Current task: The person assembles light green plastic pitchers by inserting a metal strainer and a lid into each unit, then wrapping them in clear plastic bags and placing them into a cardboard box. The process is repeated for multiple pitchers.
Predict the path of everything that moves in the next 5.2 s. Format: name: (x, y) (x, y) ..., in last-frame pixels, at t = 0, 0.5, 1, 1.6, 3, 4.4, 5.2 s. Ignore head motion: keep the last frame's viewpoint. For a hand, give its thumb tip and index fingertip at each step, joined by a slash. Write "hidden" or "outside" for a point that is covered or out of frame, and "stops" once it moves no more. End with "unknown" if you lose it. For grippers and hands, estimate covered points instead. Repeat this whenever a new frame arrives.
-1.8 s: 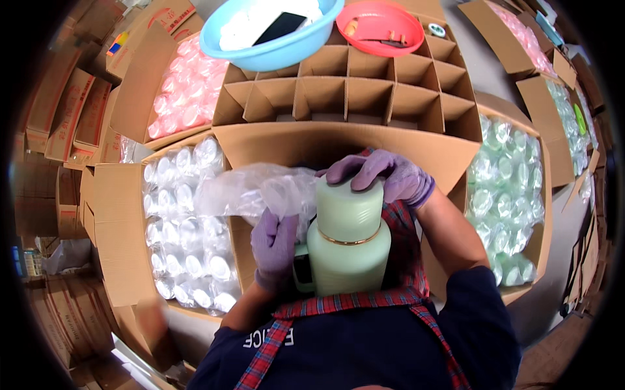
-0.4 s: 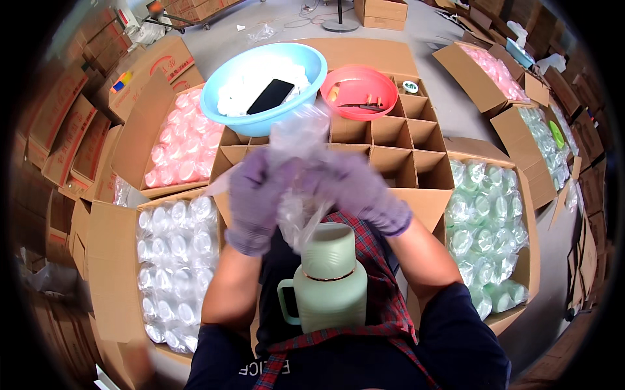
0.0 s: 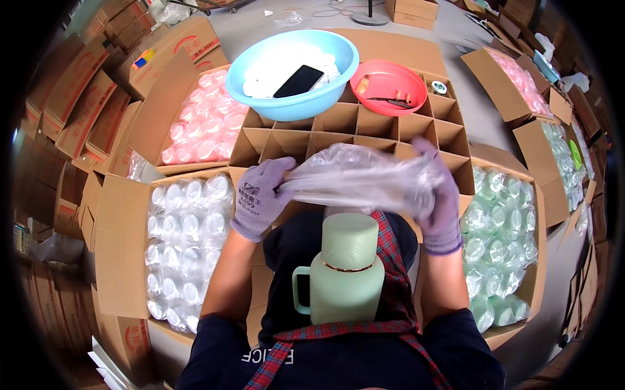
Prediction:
light green pitcher with gold ring: (348, 275) (348, 275) (352, 298) (530, 288) (507, 256) stops
clear plastic bag: (359, 179) (327, 249) (327, 245) (530, 289) (509, 253) stops
light green pitcher with red label: hidden hidden hidden hidden (525, 296) (507, 288) (526, 286)
clear plastic bag: hidden hidden hidden hidden (534, 292) (512, 285) (547, 300)
left hand: (290, 179)/(285, 165) (283, 288)/(276, 276) (288, 301)/(280, 273) (319, 246)/(325, 231) (301, 215)/(305, 203) (315, 187)/(320, 179) (273, 218)/(275, 207)
right hand: (412, 172)/(404, 153) (378, 305)/(378, 297) (340, 329)/(326, 306) (533, 294)/(539, 287) (524, 277)/(527, 273) (498, 275)/(500, 277) (533, 286)/(533, 282)

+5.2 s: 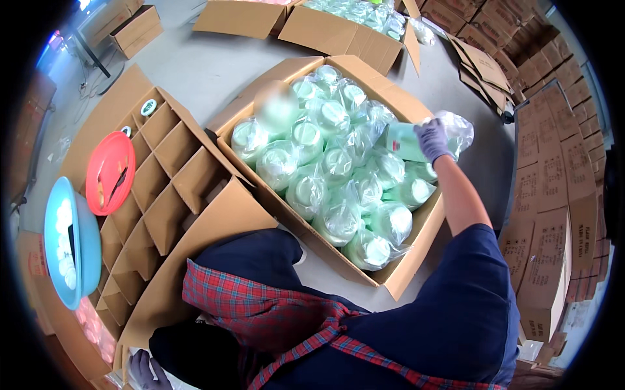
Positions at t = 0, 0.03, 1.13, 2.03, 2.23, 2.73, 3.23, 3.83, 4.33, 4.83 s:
light green pitcher with red label: (415, 141) (424, 141) (222, 375) (220, 374) (220, 374) (233, 360) (263, 310) (422, 140) (419, 154) (403, 146)
clear plastic bag: (451, 133) (459, 133) (166, 354) (179, 316) (199, 347) (215, 348) (256, 314) (439, 142) (428, 144) (409, 137)
left hand: (154, 358)/(147, 351) (154, 362)/(147, 355) outside/(175, 386) (204, 372)/(199, 368) outside outside (254, 365)/(209, 347) (263, 286)/(262, 268) (266, 273)/(264, 261) (270, 274)/(267, 259)
right hand: (421, 137)/(417, 133) (429, 131)/(425, 127) (214, 361)/(175, 337) (229, 326)/(225, 315) (256, 363)/(253, 359) (239, 386)/outside (264, 281)/(240, 263) (417, 127)/(418, 123) (393, 138)/(393, 139) (385, 142)/(387, 132)

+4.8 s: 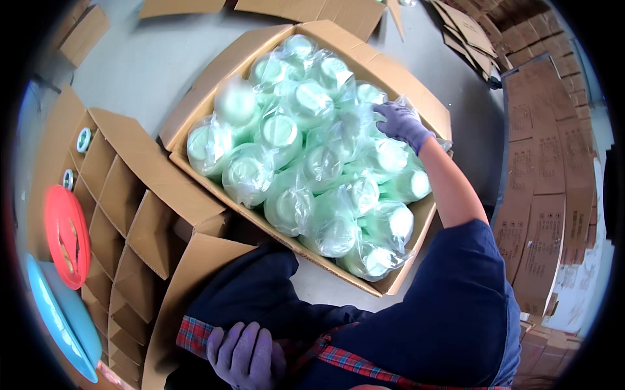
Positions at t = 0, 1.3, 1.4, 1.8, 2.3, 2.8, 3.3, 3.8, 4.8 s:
light green pitcher body with gold ring: hidden hidden hidden (393, 145) (347, 233) outside outside stops
clear plastic bag: hidden (276, 201) (282, 188) (271, 157) (246, 233) stops
round green base cap with black center: hidden hidden hidden hidden (272, 219) outside outside outside (129, 353)
left hand: (272, 344)/(265, 330) (269, 238)/(264, 220) (261, 224)/(260, 201) (259, 200)/(255, 181) outside outside outside outside/(118, 382) (150, 377)/(119, 362)
right hand: (376, 127)/(376, 114) (362, 130)/(366, 127) (363, 127)/(369, 125) (375, 127)/(380, 124) (437, 201)/(416, 170) outside outside/(176, 377) outside (151, 362)/(124, 338)

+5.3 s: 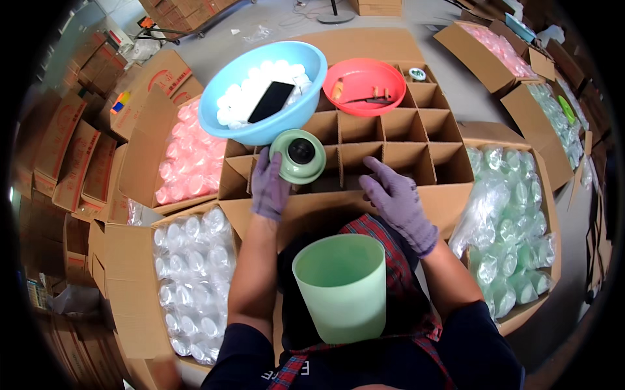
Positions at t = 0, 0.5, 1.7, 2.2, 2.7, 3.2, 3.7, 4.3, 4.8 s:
light green pitcher body with gold ring: (342, 291) (314, 284) (256, 247) (252, 261) (254, 269) (255, 258) (273, 284) (310, 364) (310, 370)
round green base cap with black center: (298, 156) (287, 168) stops
light green cup lid: hidden (394, 304) (368, 82) stops
thin dark trimming knife: (368, 100) (368, 100) hidden hidden hidden (371, 106) (387, 189) (393, 343) (388, 331)
left hand: (278, 154)/(278, 140) (249, 323)/(241, 296) (200, 223)/(212, 239) (194, 239)/(210, 253) (190, 256)/(203, 268) (194, 249)/(213, 241) (209, 277)/(220, 265) (292, 336)/(334, 331) (298, 349)/(332, 335)
right hand: (364, 191)/(365, 169) (392, 343)/(404, 268) (358, 103)/(360, 105) (356, 134)/(356, 117) (362, 137)/(369, 125) (366, 112)/(369, 106) (334, 292)/(322, 256) (394, 348)/(377, 329) (396, 337)/(392, 330)

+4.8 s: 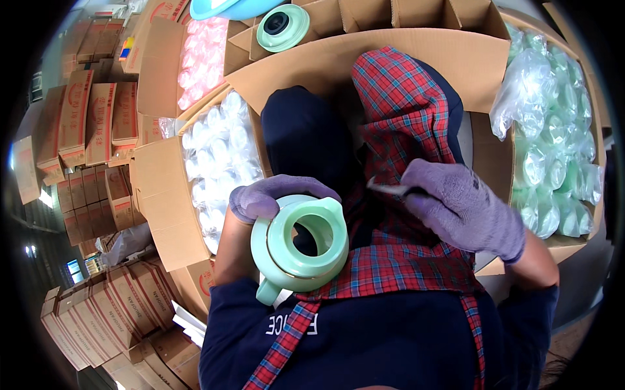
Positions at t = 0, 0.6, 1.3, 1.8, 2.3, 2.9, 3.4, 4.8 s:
light green pitcher body with gold ring: (299, 246) (309, 244) (297, 253) (271, 222) (336, 138) (328, 74) (320, 60) (369, 189)
thin dark trimming knife: (393, 190) (346, 206) (410, 85) (441, 14) outside outside stops
silver glass flask liner: outside outside outside outside outside outside outside (474, 147)
left hand: (275, 211)/(334, 202) (305, 200)/(349, 203) (318, 208)/(357, 206) (293, 287)/(342, 230) (332, 83)/(335, 69) (306, 101)/(305, 93) (294, 92)/(303, 70) (326, 225)/(272, 152)
right hand: (408, 205)/(405, 194) (388, 235)/(366, 218) (365, 238)/(336, 219) (433, 37)/(419, 23) outside outside unknown

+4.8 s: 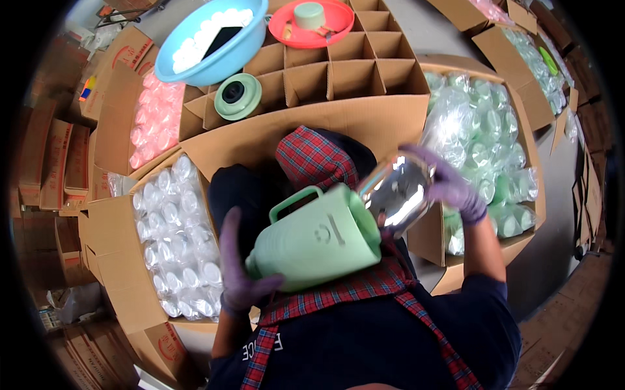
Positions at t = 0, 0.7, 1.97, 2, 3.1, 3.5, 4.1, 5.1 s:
light green pitcher body with gold ring: (314, 240) (377, 219) (290, 213) (279, 222) (278, 208) stops
round green base cap with black center: (237, 97) (237, 97) (237, 97) (237, 97) (260, 158) (273, 176) (278, 178) (278, 178)
silver glass flask liner: (395, 193) (353, 225) (275, 190) (262, 203) (277, 194) hidden hidden hidden
left hand: (282, 275)/(230, 216) (357, 280)/(319, 190) (218, 177)/(212, 162) (201, 132)/(192, 127) (239, 206)/(252, 146) (240, 221)/(263, 193) (236, 180)/(246, 160) (236, 183)/(237, 148)
right hand: (422, 194)/(405, 147) (408, 222)/(407, 196) (299, 225)/(295, 197) (286, 229)/(287, 204) (313, 109)/(304, 109) (311, 181)/(292, 180) (309, 285)/(271, 204) (295, 202)/(285, 147)

